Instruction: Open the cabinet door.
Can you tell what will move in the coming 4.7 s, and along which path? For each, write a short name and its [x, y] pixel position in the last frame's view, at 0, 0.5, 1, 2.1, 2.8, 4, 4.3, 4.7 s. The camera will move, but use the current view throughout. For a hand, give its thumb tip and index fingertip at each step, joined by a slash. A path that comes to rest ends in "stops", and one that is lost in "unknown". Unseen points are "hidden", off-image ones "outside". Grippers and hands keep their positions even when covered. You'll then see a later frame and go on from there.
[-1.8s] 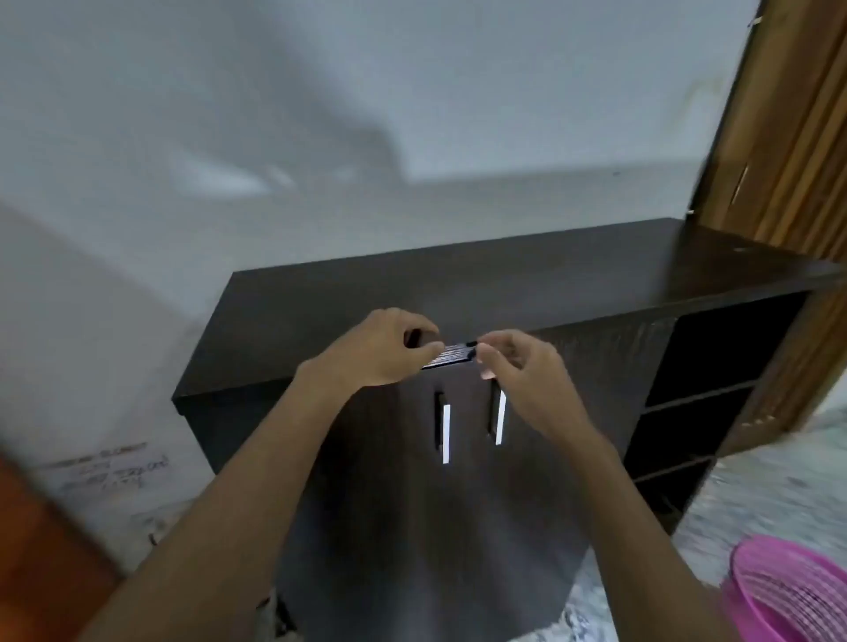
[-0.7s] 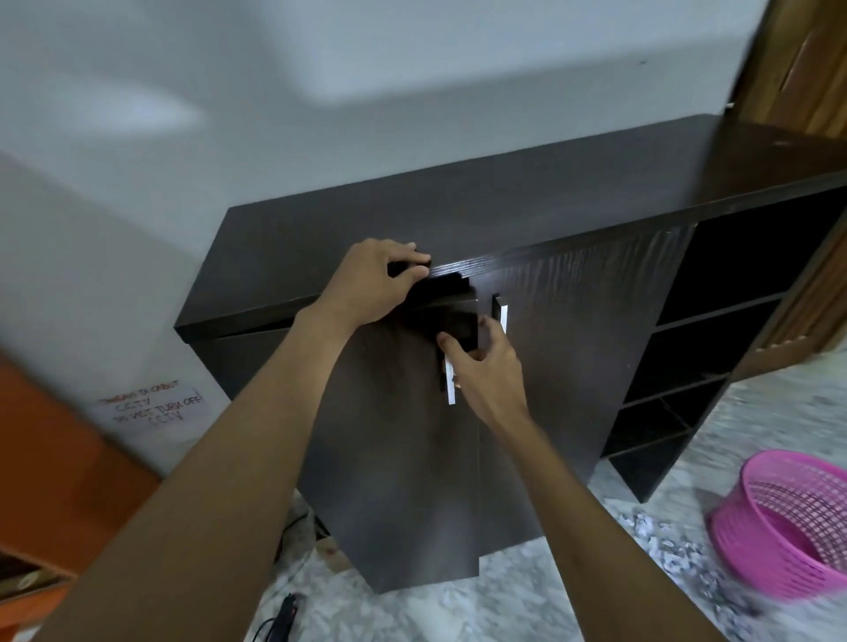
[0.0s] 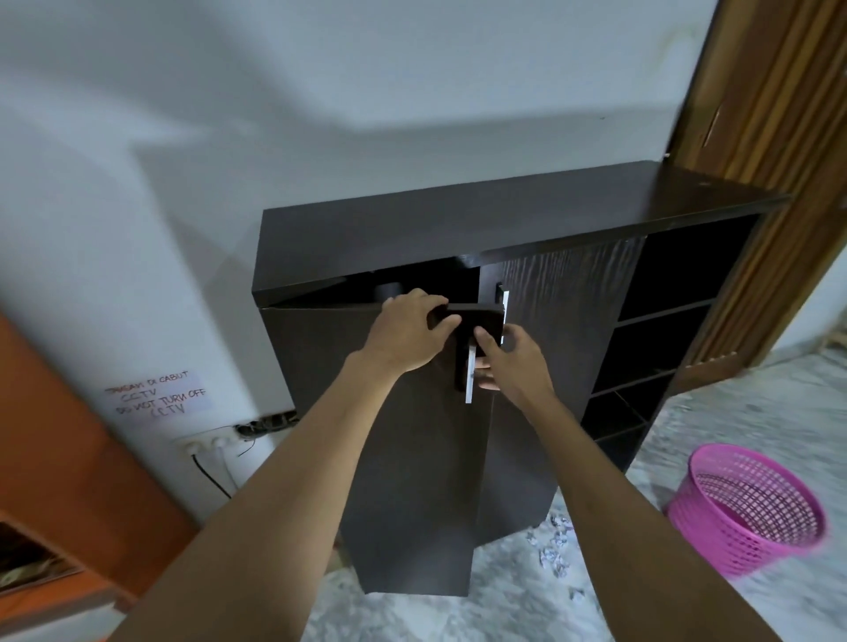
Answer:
left dark cabinet door: [404, 443] [377, 533] outside [315, 498] stops
right dark cabinet door: [553, 371] [553, 371] [553, 371] [553, 371] [541, 379] [607, 430] [632, 448] [650, 432]
left hand: [457, 316]/[445, 298] [421, 396]/[417, 380] [260, 485]/[252, 421] [473, 270]/[465, 251] [487, 251]/[479, 239] [554, 261]/[542, 247] [755, 333]/[766, 321] [838, 318]/[821, 309]
right hand: [477, 330]/[491, 329] [436, 456]/[439, 448] [224, 609]/[258, 496] [506, 344]/[509, 330] [500, 296]/[503, 307] [641, 369]/[653, 359] [757, 390]/[775, 369] [837, 368]/[841, 349]

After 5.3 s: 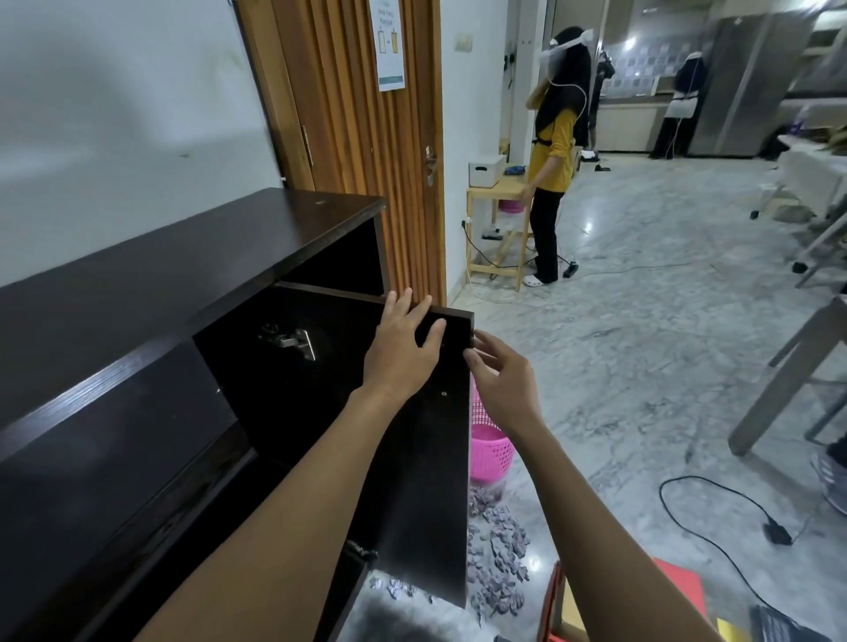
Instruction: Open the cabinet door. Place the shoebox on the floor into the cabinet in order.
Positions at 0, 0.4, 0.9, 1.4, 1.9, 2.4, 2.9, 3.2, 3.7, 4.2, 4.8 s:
right dark cabinet door: [390, 437] [382, 477] stops
left hand: [441, 320]/[430, 293] [492, 485]/[490, 472] outside outside outside outside outside outside outside outside outside
right hand: [468, 350]/[470, 329] [539, 493]/[542, 470] outside outside outside outside outside outside/[405, 629] outside outside/[307, 641] outside

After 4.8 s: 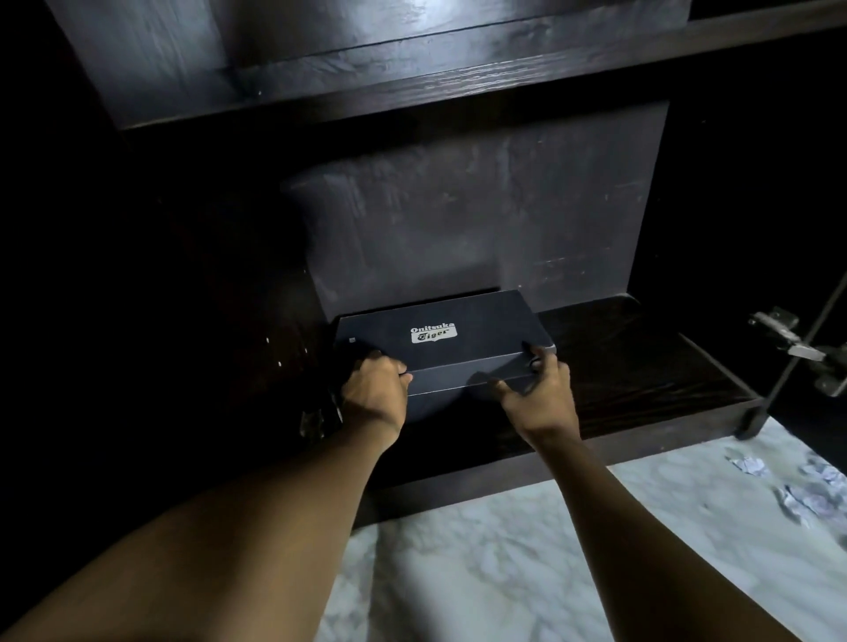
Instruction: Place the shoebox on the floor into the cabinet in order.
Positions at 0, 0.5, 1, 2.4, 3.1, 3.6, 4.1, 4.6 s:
black Onitsuka Tiger shoebox: [441, 347] [432, 336] [410, 349] stops
plain tan cardboard shoebox: hidden hidden hidden hidden hidden hidden [616, 315] [446, 321]
left hand: [407, 371]/[402, 367] [406, 383]/[395, 352] [540, 359]/[523, 332] unknown
right hand: [488, 385]/[526, 352] [473, 378]/[493, 354] [620, 362]/[658, 323] unknown

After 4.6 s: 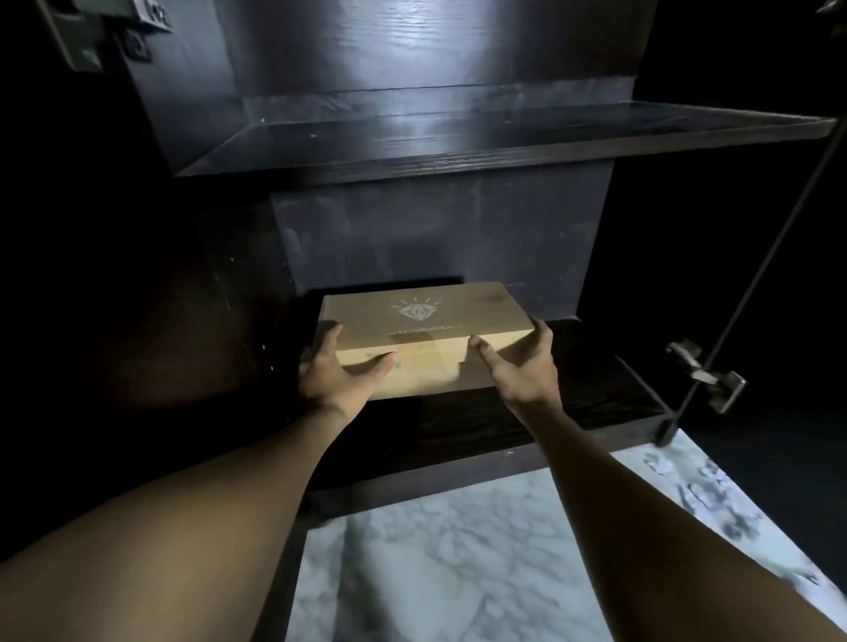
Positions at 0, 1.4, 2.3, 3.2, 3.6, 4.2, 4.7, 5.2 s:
plain tan cardboard shoebox: [423, 338] [401, 312] stops
black Foamies shoebox: hidden hidden hidden hidden hidden outside outside [752, 439]
left hand: [395, 353]/[339, 321] [462, 317]/[452, 304] outside outside outside outside outside/[678, 598] [572, 390]/[484, 339]
right hand: [473, 342]/[522, 318] [512, 285]/[525, 282] unknown

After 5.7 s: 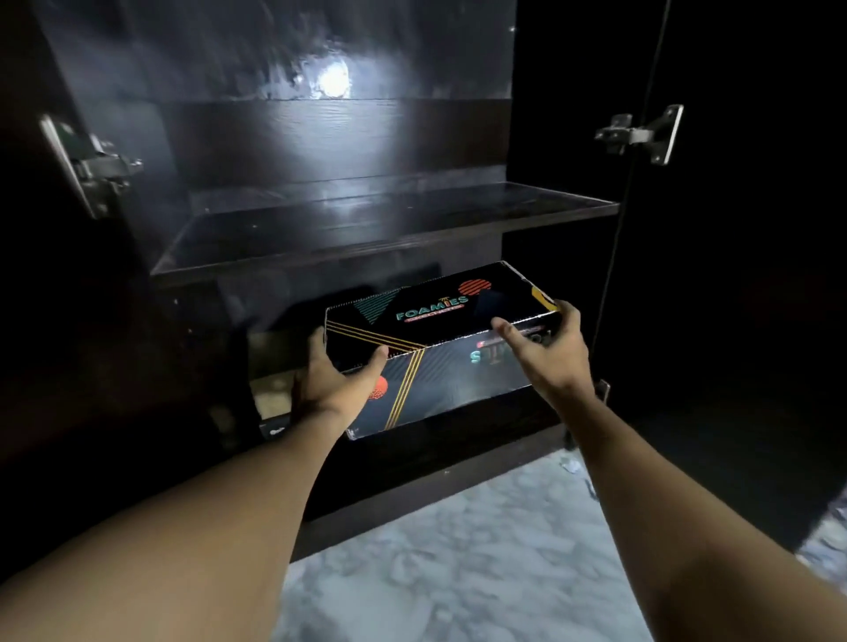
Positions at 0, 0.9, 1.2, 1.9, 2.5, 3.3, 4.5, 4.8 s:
black Foamies shoebox: [437, 342] [357, 339] [334, 328] [332, 320] [320, 327] stops
left hand: [383, 345]/[320, 326] [306, 328]/[255, 319] [313, 350]/[289, 316] [328, 355]/[310, 291] [365, 333]/[359, 301] outside unknown
right hand: [495, 323]/[548, 300] [414, 327]/[460, 295] [391, 329]/[435, 297] [368, 342]/[397, 306] [422, 301]/[436, 286] outside unknown

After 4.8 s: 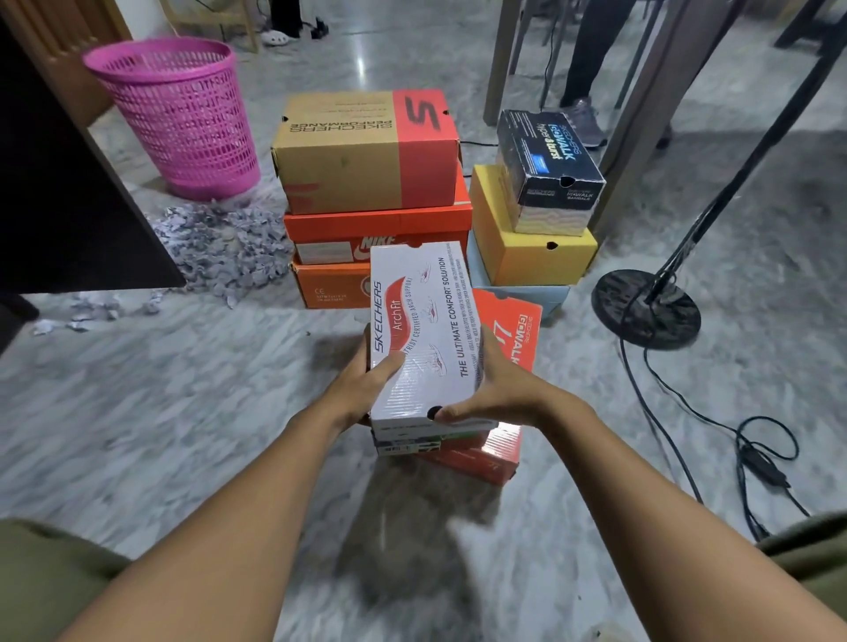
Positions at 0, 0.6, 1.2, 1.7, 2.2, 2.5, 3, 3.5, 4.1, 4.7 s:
white Skechers ArchFit shoebox: [426, 338] [228, 300] outside outside outside outside outside outside outside outside
left hand: [408, 350]/[401, 330] [240, 323]/[184, 289] outside outside outside outside outside outside [71, 237]/[88, 238] [373, 318]/[374, 306]
right hand: [428, 414]/[454, 318] [309, 364]/[311, 287] outside outside outside outside outside outside [116, 208]/[125, 191] [405, 314]/[413, 294]

